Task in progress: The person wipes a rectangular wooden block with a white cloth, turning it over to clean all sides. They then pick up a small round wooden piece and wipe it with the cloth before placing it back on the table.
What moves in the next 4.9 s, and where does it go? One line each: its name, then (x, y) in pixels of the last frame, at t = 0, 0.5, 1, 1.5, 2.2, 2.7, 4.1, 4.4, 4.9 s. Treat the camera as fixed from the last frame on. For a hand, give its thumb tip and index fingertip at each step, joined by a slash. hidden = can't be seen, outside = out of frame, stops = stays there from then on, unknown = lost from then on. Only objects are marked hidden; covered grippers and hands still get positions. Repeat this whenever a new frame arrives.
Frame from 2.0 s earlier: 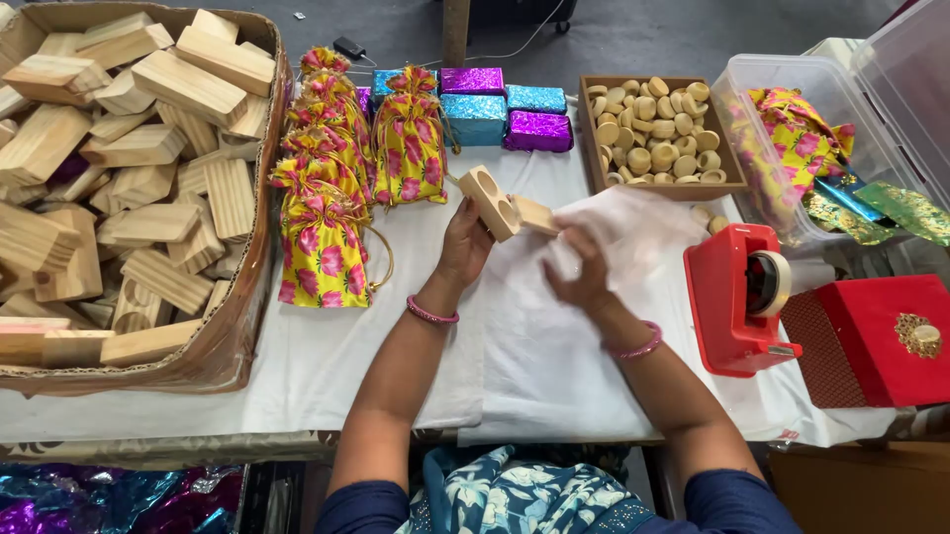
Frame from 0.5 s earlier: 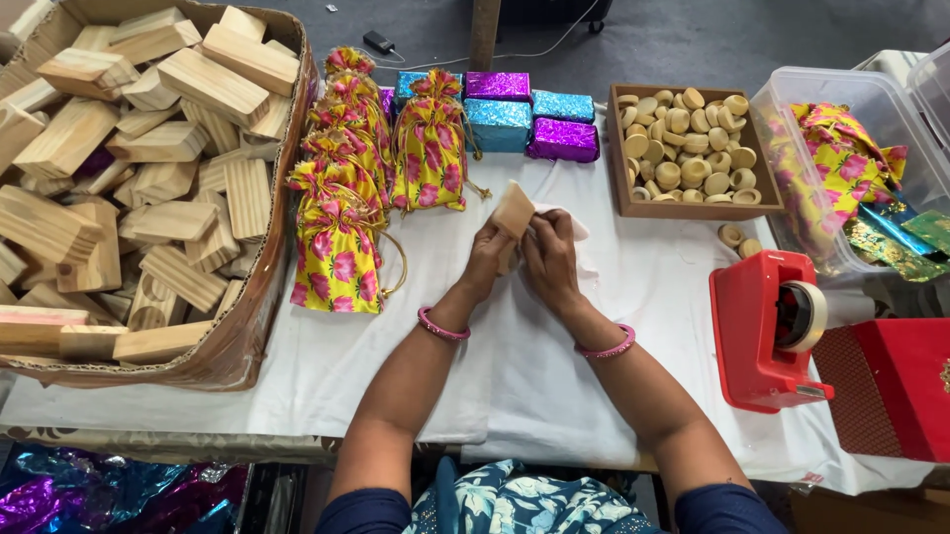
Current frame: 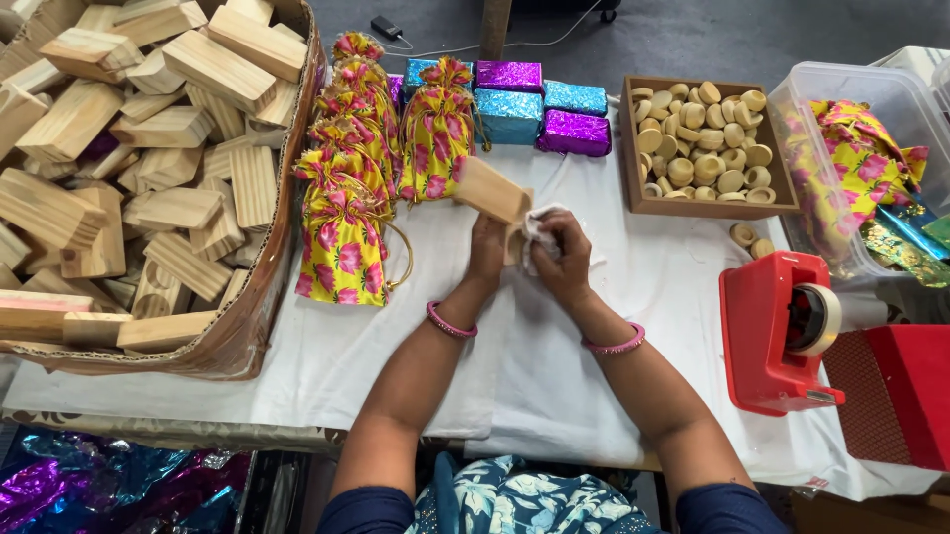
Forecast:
wooden block with swivel lid: (502, 205) (495, 202) (514, 214) (540, 220) (534, 219) (497, 208) (500, 204) (536, 221) (514, 226)
white cloth: (540, 233) (523, 253) (573, 218) (581, 227) (573, 232) (525, 245) (522, 256) (543, 239) (551, 222)
left hand: (503, 211)/(511, 199) (498, 210)/(499, 188) (525, 223)/(532, 186) (545, 236)/(554, 201) (525, 226)/(531, 192) (498, 211)/(500, 185) (504, 210)/(508, 190) (532, 221)/(535, 196) (528, 221)/(541, 201)
right hand: (534, 244)/(537, 227) (523, 246)/(520, 237) (522, 249)/(540, 210) (528, 260)/(550, 228) (546, 230)/(547, 214) (517, 244)/(520, 233) (529, 249)/(524, 236) (542, 243)/(542, 222) (537, 243)/(534, 214)

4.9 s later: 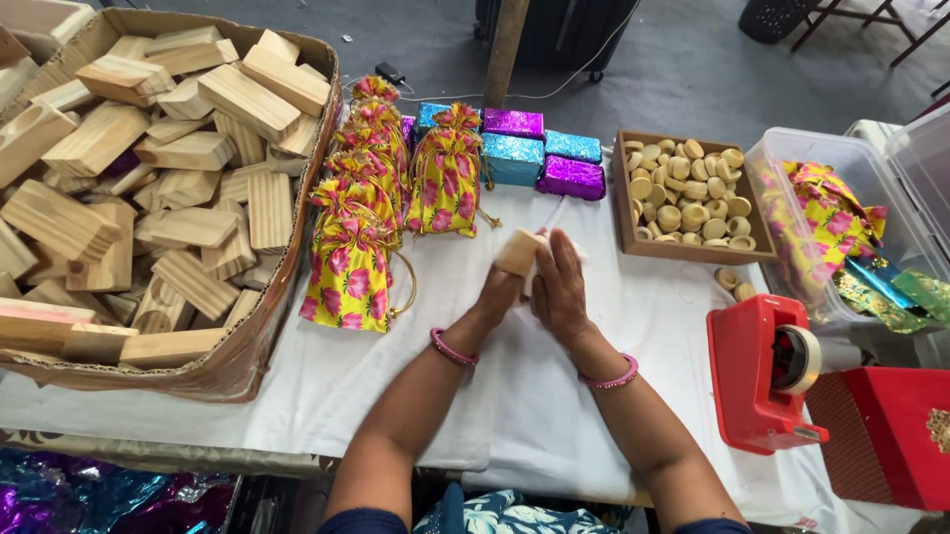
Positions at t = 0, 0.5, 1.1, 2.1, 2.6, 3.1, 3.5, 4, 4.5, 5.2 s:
wooden block with swivel lid: (518, 255) (489, 236) (535, 230) (550, 221) (512, 228) (530, 219) (524, 258) (521, 250) (520, 231) (509, 231)
white cloth: (555, 252) (527, 269) (568, 264) (559, 258) (537, 241) (538, 249) (592, 218) (595, 224) (533, 255) (532, 275)
left hand: (531, 251)/(544, 233) (480, 227)/(491, 218) (526, 253)/(529, 233) (539, 278)/(525, 217) (482, 229)/(514, 214) (497, 232)/(538, 232) (495, 228)/(538, 236) (490, 226)/(534, 240) (485, 229)/(521, 226) (477, 227)/(514, 229)
right hand: (541, 272)/(540, 244) (528, 276)/(526, 261) (555, 254)/(589, 224) (526, 296)/(527, 269) (521, 279)/(526, 255) (505, 283)/(501, 253) (563, 237)/(586, 205) (578, 239)/(595, 210) (521, 288)/(512, 269) (501, 317)/(502, 308)

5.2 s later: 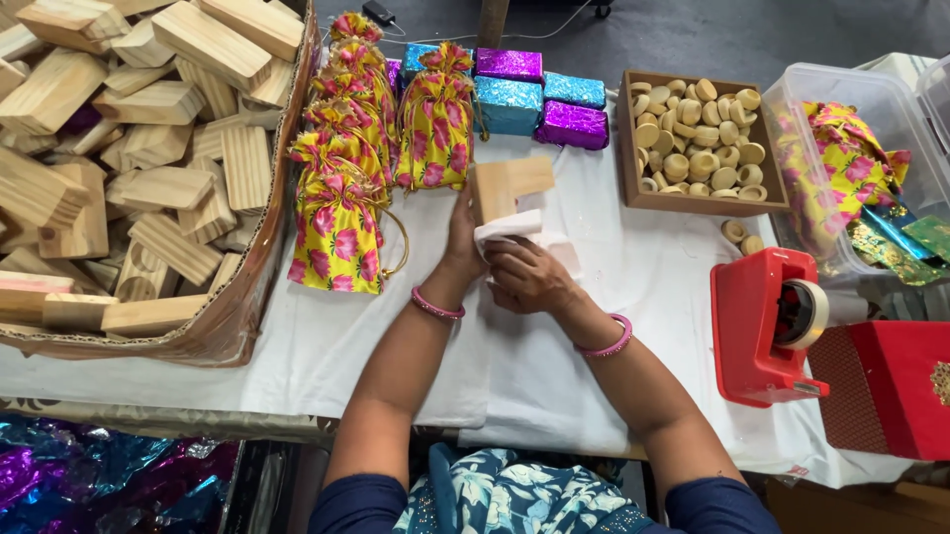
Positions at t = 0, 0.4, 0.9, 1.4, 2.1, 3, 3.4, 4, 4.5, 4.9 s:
wooden block with swivel lid: (502, 190) (515, 222) (514, 210) (518, 218) (518, 218) (559, 196) (514, 221) (528, 198) (558, 182) (526, 187)
white cloth: (525, 237) (559, 185) (553, 192) (584, 182) (571, 192) (521, 200) (529, 196) (548, 189) (556, 203) (545, 218)
left hand: (467, 186)/(506, 187) (500, 195)/(538, 192) (484, 189)/(517, 174) (498, 193)/(531, 194) (500, 192)/(531, 197) (487, 187)/(536, 185) (487, 191)/(533, 193) (523, 220)/(525, 179) (534, 225)/(533, 198) (525, 214)/(515, 172)
right hand: (494, 282)/(495, 272) (536, 218)/(554, 179) (537, 212)/(544, 182) (550, 210)/(572, 173) (575, 195)/(591, 167) (510, 247)/(505, 210) (524, 231)/(514, 211) (541, 218)/(552, 189) (526, 227)/(523, 214) (535, 217)/(554, 182)

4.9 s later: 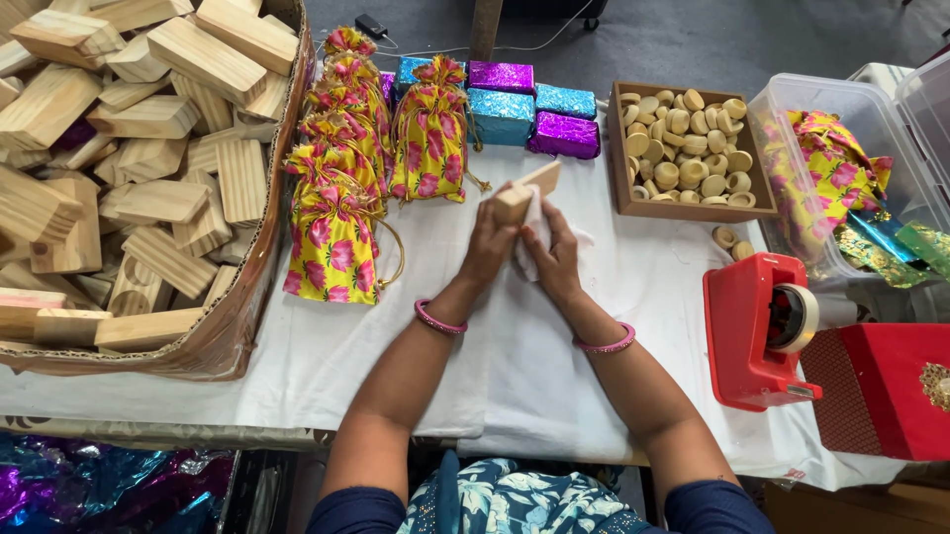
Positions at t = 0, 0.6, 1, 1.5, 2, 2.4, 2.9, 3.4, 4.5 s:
wooden block with swivel lid: (518, 199) (516, 204) (490, 207) (499, 218) (505, 212) (496, 221) (510, 226) (489, 224) (505, 196)
white cloth: (537, 228) (545, 246) (533, 231) (532, 201) (541, 215) (518, 221) (489, 259) (522, 213) (540, 201)
left hand: (518, 225)/(508, 184) (494, 208)/(479, 176) (488, 212)/(496, 191) (511, 215)/(519, 187) (503, 208)/(492, 172) (490, 199)/(497, 168) (512, 218)/(519, 186) (488, 209)/(504, 180) (514, 218)/(525, 201)
right hand: (528, 228)/(545, 193) (512, 237)/(522, 217) (515, 246)/(505, 224) (529, 230)/(535, 211) (536, 234)/(541, 218) (524, 242)/(518, 217) (497, 266)/(496, 262) (523, 243)/(519, 220) (529, 231)/(529, 209)

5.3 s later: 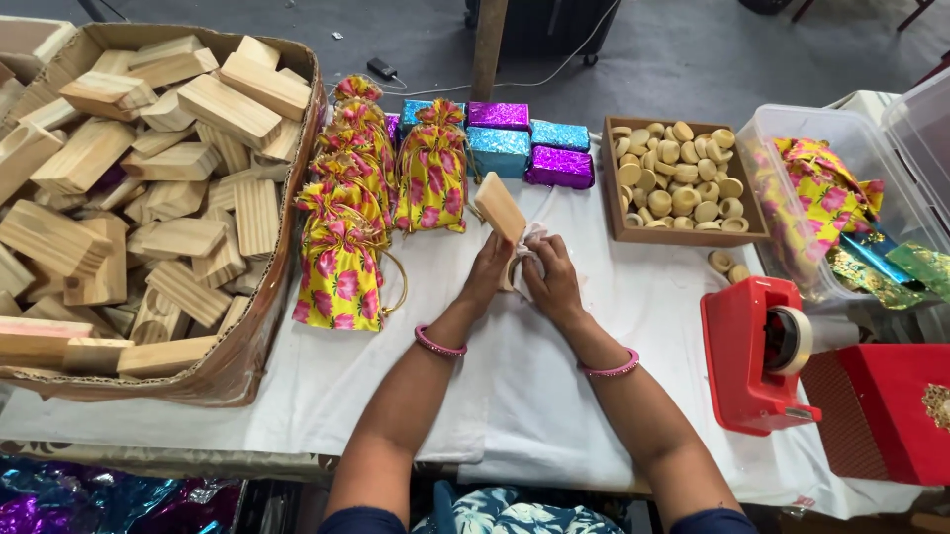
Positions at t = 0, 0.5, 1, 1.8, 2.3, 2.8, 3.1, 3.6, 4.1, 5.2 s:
wooden block with swivel lid: (503, 220) (504, 215) (512, 218) (508, 217) (497, 214) (507, 216) (502, 213) (503, 221) (519, 224) (547, 241)
white cloth: (528, 248) (532, 241) (536, 234) (532, 240) (512, 263) (519, 287) (513, 273) (541, 260) (525, 279) (557, 247)
left hand: (506, 237)/(518, 224) (507, 236)/(519, 226) (514, 239)/(522, 226) (513, 242)/(515, 223) (496, 234)/(509, 230) (509, 235)/(510, 220) (503, 232)/(509, 220) (502, 234)/(508, 221) (518, 244)/(515, 223) (535, 260)/(541, 233)
right hand: (527, 260)/(528, 243) (528, 253)/(531, 236) (527, 252)/(528, 234) (525, 261)/(521, 242) (517, 288)/(510, 271) (517, 275)/(505, 267) (512, 278)/(507, 260) (542, 260)/(533, 253) (526, 259)/(524, 233) (528, 274)/(550, 231)

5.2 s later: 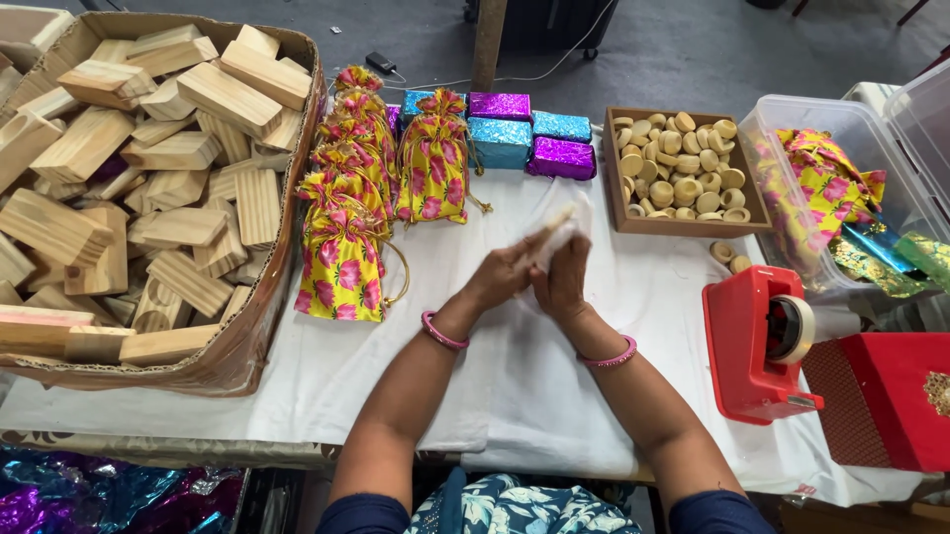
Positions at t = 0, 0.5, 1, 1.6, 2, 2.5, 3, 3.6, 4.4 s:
wooden block with swivel lid: (549, 231) (504, 209) (521, 218) (510, 214) (498, 212) (496, 207) (514, 218) (549, 244) (561, 232)
white cloth: (560, 237) (540, 232) (534, 262) (534, 247) (518, 244) (521, 240) (554, 226) (595, 235) (613, 217)
left hand: (537, 251)/(544, 224) (507, 228)/(504, 203) (522, 241)/(520, 221) (514, 234)/(508, 211) (502, 230)/(494, 207) (501, 227)/(496, 202) (515, 233)/(503, 209) (545, 265)/(546, 220) (541, 252)/(548, 221)
right hand: (531, 264)/(553, 222) (543, 240)/(540, 228) (535, 248)/(534, 231) (536, 250)/(531, 238) (513, 261)/(510, 248) (518, 261)/(506, 259) (544, 256)/(537, 245) (542, 278)/(576, 238) (553, 254)/(574, 221)

